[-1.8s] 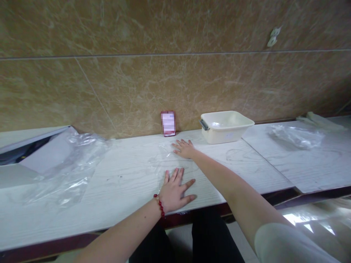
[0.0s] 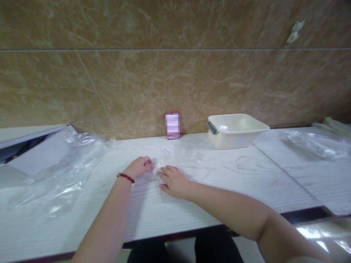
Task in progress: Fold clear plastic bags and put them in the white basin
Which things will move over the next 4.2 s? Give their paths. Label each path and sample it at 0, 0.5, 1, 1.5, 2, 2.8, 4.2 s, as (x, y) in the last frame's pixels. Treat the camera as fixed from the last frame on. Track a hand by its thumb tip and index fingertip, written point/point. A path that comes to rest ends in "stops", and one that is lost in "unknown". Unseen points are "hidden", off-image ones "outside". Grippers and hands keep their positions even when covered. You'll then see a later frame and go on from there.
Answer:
left hand: (154, 166)/(152, 165) (160, 168)/(159, 162) (161, 164)/(160, 163) (160, 160)/(156, 153) (168, 163)/(165, 156) (163, 173)/(161, 169) unknown
right hand: (160, 186)/(158, 174) (161, 188)/(157, 175) (174, 164)/(171, 161) (164, 183)/(159, 177) (170, 167)/(167, 154) (176, 168)/(170, 172) (176, 174)/(174, 168)

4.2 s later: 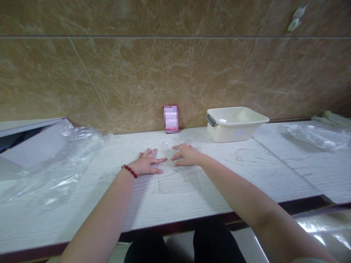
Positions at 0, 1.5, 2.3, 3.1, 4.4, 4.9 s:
right hand: (175, 166)/(172, 160) (181, 163)/(178, 158) (197, 142)/(200, 143) (197, 147)/(194, 139) (184, 141)/(185, 144) (185, 139)/(185, 144)

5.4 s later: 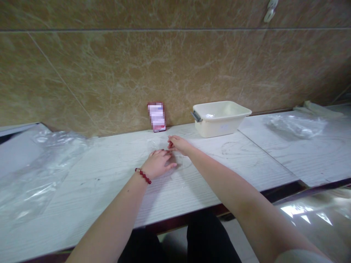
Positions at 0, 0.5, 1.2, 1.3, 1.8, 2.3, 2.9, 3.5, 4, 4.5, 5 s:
left hand: (177, 165)/(173, 159) (175, 163)/(172, 156) (177, 163)/(175, 156) (179, 164)/(177, 156) (183, 167)/(181, 155) (184, 169)/(183, 156) (184, 168)/(181, 155) (185, 168)/(183, 158) (185, 169)/(183, 158) (184, 172)/(180, 158) (188, 181)/(183, 162)
right hand: (169, 137)/(169, 141) (178, 144)/(175, 144) (182, 144)/(177, 146) (182, 143)/(177, 145) (182, 143)/(176, 144) (178, 147)/(176, 145) (177, 150)/(177, 144) (176, 150)/(177, 144) (176, 149)/(176, 141) stops

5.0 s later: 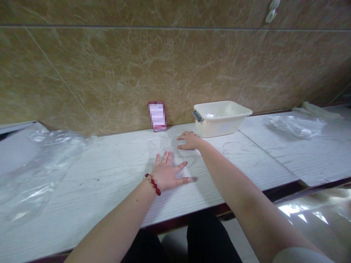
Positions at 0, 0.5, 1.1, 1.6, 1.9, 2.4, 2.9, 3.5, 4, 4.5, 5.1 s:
clear plastic bag: (168, 161) (168, 161) (166, 163) (164, 165) (164, 166) (163, 171) (162, 174) (164, 179) (173, 214) (175, 219) (173, 216)
left hand: (189, 181)/(184, 162) (197, 196)/(191, 171) (160, 205)/(165, 188) (147, 196)/(151, 191) (148, 193)/(152, 192) (147, 198)/(149, 187) (163, 203)/(162, 187) (158, 206)/(161, 204) (155, 257)/(165, 242) (154, 251)/(159, 248) (155, 241)/(163, 236)
right hand: (177, 149)/(177, 139) (178, 148)/(177, 139) (178, 141)/(178, 137) (186, 157)/(180, 157) (188, 159)/(180, 157) (188, 191)/(184, 185) (186, 183)/(184, 182) (187, 199)/(179, 171) (192, 209)/(179, 199) (196, 224)/(181, 208) (195, 225)/(182, 210)

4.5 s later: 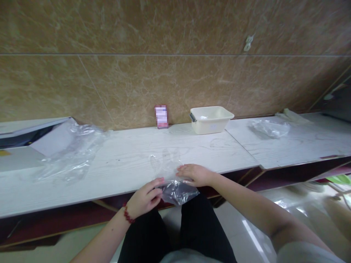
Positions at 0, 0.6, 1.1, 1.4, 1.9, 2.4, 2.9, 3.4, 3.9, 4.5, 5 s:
clear plastic bag: (172, 180) (171, 181) (170, 176) (167, 163) (166, 158) stops
left hand: (160, 195)/(163, 193) (160, 194)/(165, 192) (158, 186)/(164, 181) (157, 162)/(158, 162) (157, 154)/(155, 153) (156, 155)/(154, 147) (149, 159)/(150, 153) (154, 159)/(153, 153) (167, 162)/(166, 154) (168, 165)/(166, 155) (162, 162)/(155, 151)
right hand: (185, 183)/(176, 176) (185, 183)/(177, 177) (185, 178)/(179, 177) (178, 157)/(178, 158) (175, 152)/(176, 152) (176, 152)/(176, 148) (177, 153)/(176, 147) (177, 153)/(176, 148) (178, 153)/(177, 146) (169, 157)/(169, 150) (172, 156)/(175, 147)

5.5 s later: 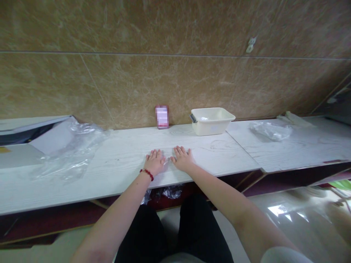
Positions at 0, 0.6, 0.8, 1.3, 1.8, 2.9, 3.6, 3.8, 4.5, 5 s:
clear plastic bag: (165, 159) (163, 159) (164, 160) (168, 159) (168, 160) (170, 145) (159, 146) (161, 146) (164, 144) (163, 143)
left hand: (164, 158)/(160, 151) (148, 163)/(152, 159) (149, 160)/(150, 156) (174, 167)/(170, 156) (176, 171)/(170, 157) (161, 141)/(167, 139) (154, 141)/(157, 139) (155, 141)/(158, 139) (154, 142)/(156, 137) (150, 138)/(154, 139)
right hand: (172, 157)/(174, 148) (171, 157)/(174, 148) (171, 156)/(175, 147) (183, 166)/(181, 163) (183, 168)/(184, 169) (186, 137)/(180, 140) (169, 139)/(167, 139) (169, 140)/(168, 139) (171, 137)/(168, 136) (171, 138)/(170, 137)

